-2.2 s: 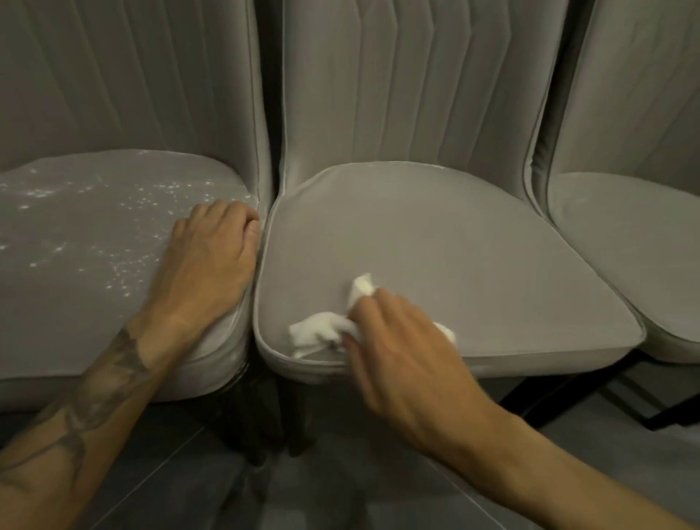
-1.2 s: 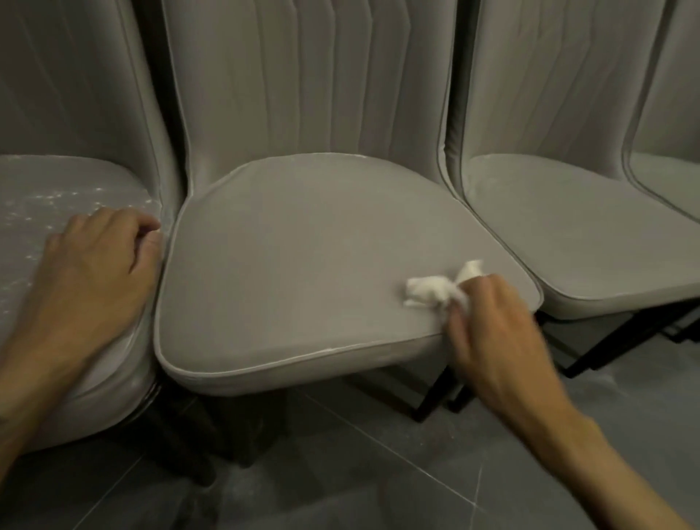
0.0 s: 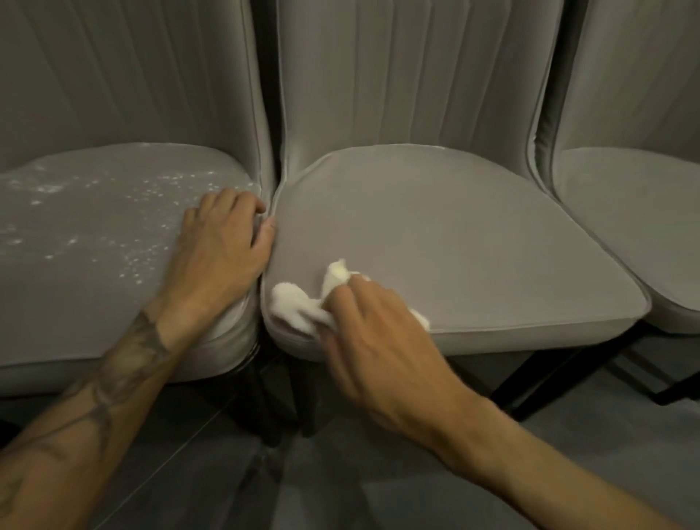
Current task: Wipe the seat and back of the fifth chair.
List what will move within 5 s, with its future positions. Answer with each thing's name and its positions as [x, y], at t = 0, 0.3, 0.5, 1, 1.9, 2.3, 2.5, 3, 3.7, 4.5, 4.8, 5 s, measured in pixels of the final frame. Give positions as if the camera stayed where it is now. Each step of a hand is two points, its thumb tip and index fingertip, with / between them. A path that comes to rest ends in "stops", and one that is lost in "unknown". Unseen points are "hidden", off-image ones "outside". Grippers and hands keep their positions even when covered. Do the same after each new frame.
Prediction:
white cleaning cloth: [320, 302] [304, 301] [300, 310] [285, 255] [461, 153] [459, 146] [441, 142] [443, 144] [378, 141] [345, 144] [326, 144] [332, 148]
left hand: [269, 218]/[259, 214] [268, 219]/[258, 216] [265, 214]/[258, 214] [257, 208]/[256, 209] [306, 181]/[304, 183] [302, 178]/[302, 180] [301, 179]/[302, 179] [301, 177]/[302, 177] [299, 180]/[303, 179] [300, 181]/[302, 178] [279, 181]/[286, 177] [274, 186]/[282, 176]
right hand: [329, 321]/[337, 312] [315, 330]/[316, 313] [308, 329]/[315, 312] [296, 252]/[310, 252] [468, 162]/[480, 171] [469, 164]/[474, 167] [456, 151]/[459, 161] [462, 154]/[462, 159] [391, 147]/[390, 144] [359, 154]/[353, 152] [341, 153]/[326, 156] [343, 147]/[340, 153]

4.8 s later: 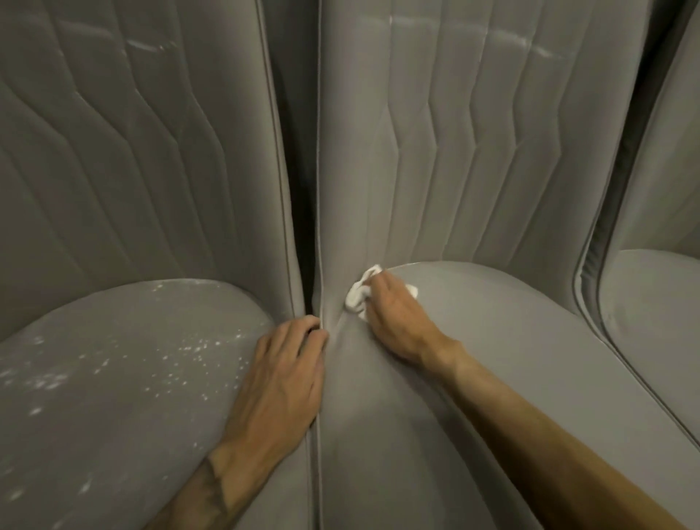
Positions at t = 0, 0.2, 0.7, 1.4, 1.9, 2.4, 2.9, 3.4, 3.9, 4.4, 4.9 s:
white cleaning cloth: [363, 293] [368, 291] [395, 267] [386, 276] [378, 278] [350, 310] [330, 368] [331, 365] [329, 342] [318, 368] [301, 421]
left hand: [318, 356]/[323, 340] [312, 359]/[317, 337] [310, 360]/[317, 338] [310, 359]/[318, 340] [311, 361]/[320, 339] [308, 359]/[319, 340] [307, 354]/[299, 334] [302, 354]/[299, 329] [313, 351]/[302, 326] [303, 342]/[303, 326] [307, 349]/[299, 327]
right hand: [380, 305]/[363, 307] [382, 296]/[375, 293] [414, 274]/[404, 266] [404, 285]/[399, 278] [392, 282]/[390, 281] [367, 318]/[355, 318] [356, 374]/[339, 376] [353, 360]/[343, 353] [345, 342]/[336, 335] [333, 364]/[325, 361] [320, 427]/[315, 417]

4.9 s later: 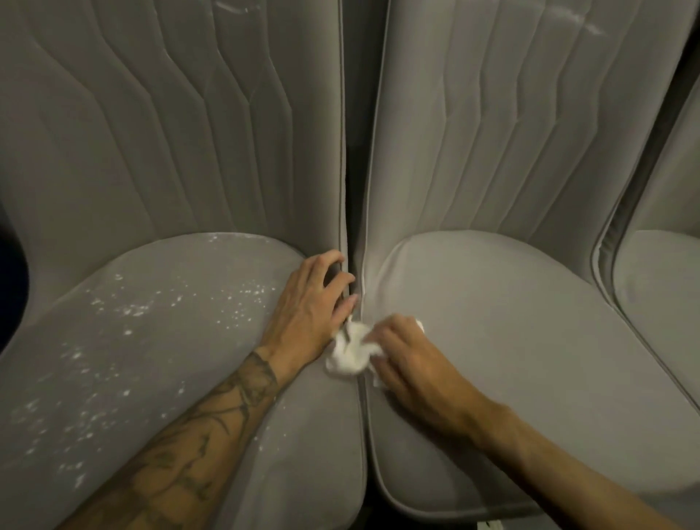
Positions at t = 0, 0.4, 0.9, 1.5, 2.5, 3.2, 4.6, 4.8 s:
white cleaning cloth: [355, 351] [363, 396] [372, 387] [391, 268] [587, 67] outside outside [556, 108]
left hand: [352, 298]/[345, 279] [355, 299]/[346, 281] [356, 300]/[346, 281] [357, 298]/[348, 281] [421, 96]/[404, 34] [413, 106]/[399, 40] stops
right hand: [373, 355]/[367, 349] [382, 398]/[373, 391] [394, 378]/[384, 370] [406, 276]/[405, 275] [591, 88]/[605, 61] outside [619, 3]/outside [562, 114]/[571, 106]

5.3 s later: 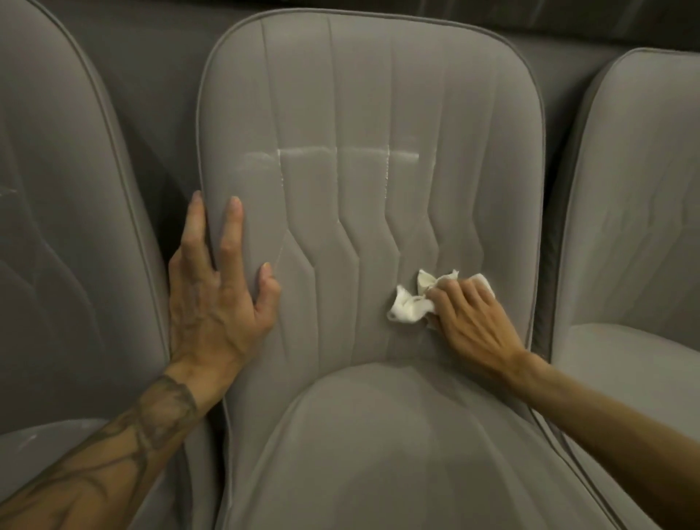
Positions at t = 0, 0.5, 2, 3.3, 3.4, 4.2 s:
white cleaning cloth: [421, 299] [416, 271] [413, 66] [415, 125] [401, 180] [386, 256]
right hand: [434, 307]/[434, 288] [420, 280]/[426, 263] [424, 80]/[437, 88] [422, 136]/[434, 151] [409, 192]/[419, 201] [390, 261]/[401, 261]

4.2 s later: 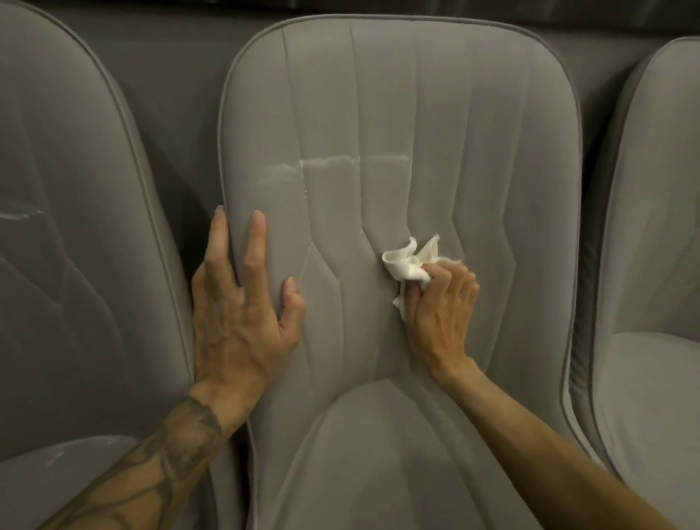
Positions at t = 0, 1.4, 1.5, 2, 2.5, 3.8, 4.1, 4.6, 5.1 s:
white cleaning cloth: [412, 266] [437, 124] [433, 133] [396, 177] [393, 185] [371, 277] [363, 229] [346, 97] [320, 77]
right hand: [417, 272]/[427, 271] [420, 139]/[457, 102] [419, 145]/[452, 118] [385, 195]/[411, 167] [382, 204]/[405, 174] [358, 297]/[362, 276] [351, 256]/[354, 228] [339, 104]/[359, 96] [310, 78]/[330, 71]

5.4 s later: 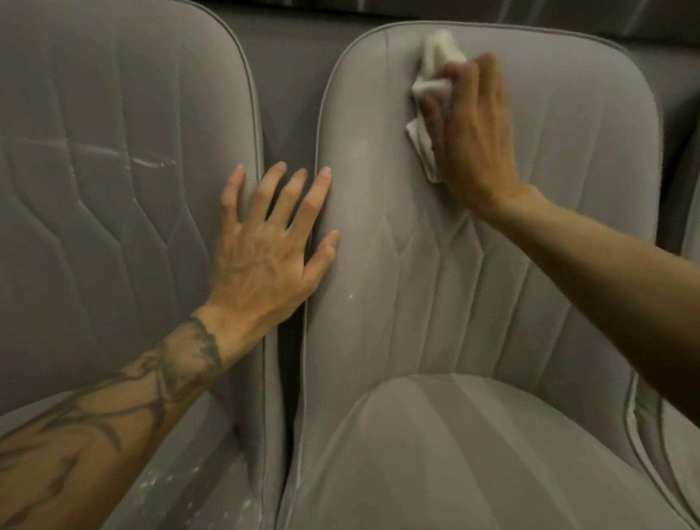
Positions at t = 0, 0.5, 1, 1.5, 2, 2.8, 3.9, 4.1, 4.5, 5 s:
white cleaning cloth: [432, 86] [421, 194] [416, 212] [399, 268] [362, 57] [334, 142] [325, 185] [307, 325] [305, 318] [294, 481]
left hand: [327, 226]/[313, 167] [325, 227]/[312, 166] [326, 223]/[313, 162] [280, 188]/[276, 129] [273, 195]/[269, 127] [269, 197]/[265, 127] [269, 190]/[264, 128] [273, 194]/[268, 132] [259, 269]/[249, 208] [234, 506]/[243, 477]
right hand: [422, 97]/[436, 82] [413, 201]/[423, 188] [412, 218]/[422, 204] [390, 283]/[398, 266] [362, 61]/[378, 60] [335, 151]/[347, 143] [323, 201]/[337, 175] [304, 359]/[303, 328] [298, 342]/[309, 321] [299, 519]/[312, 502]

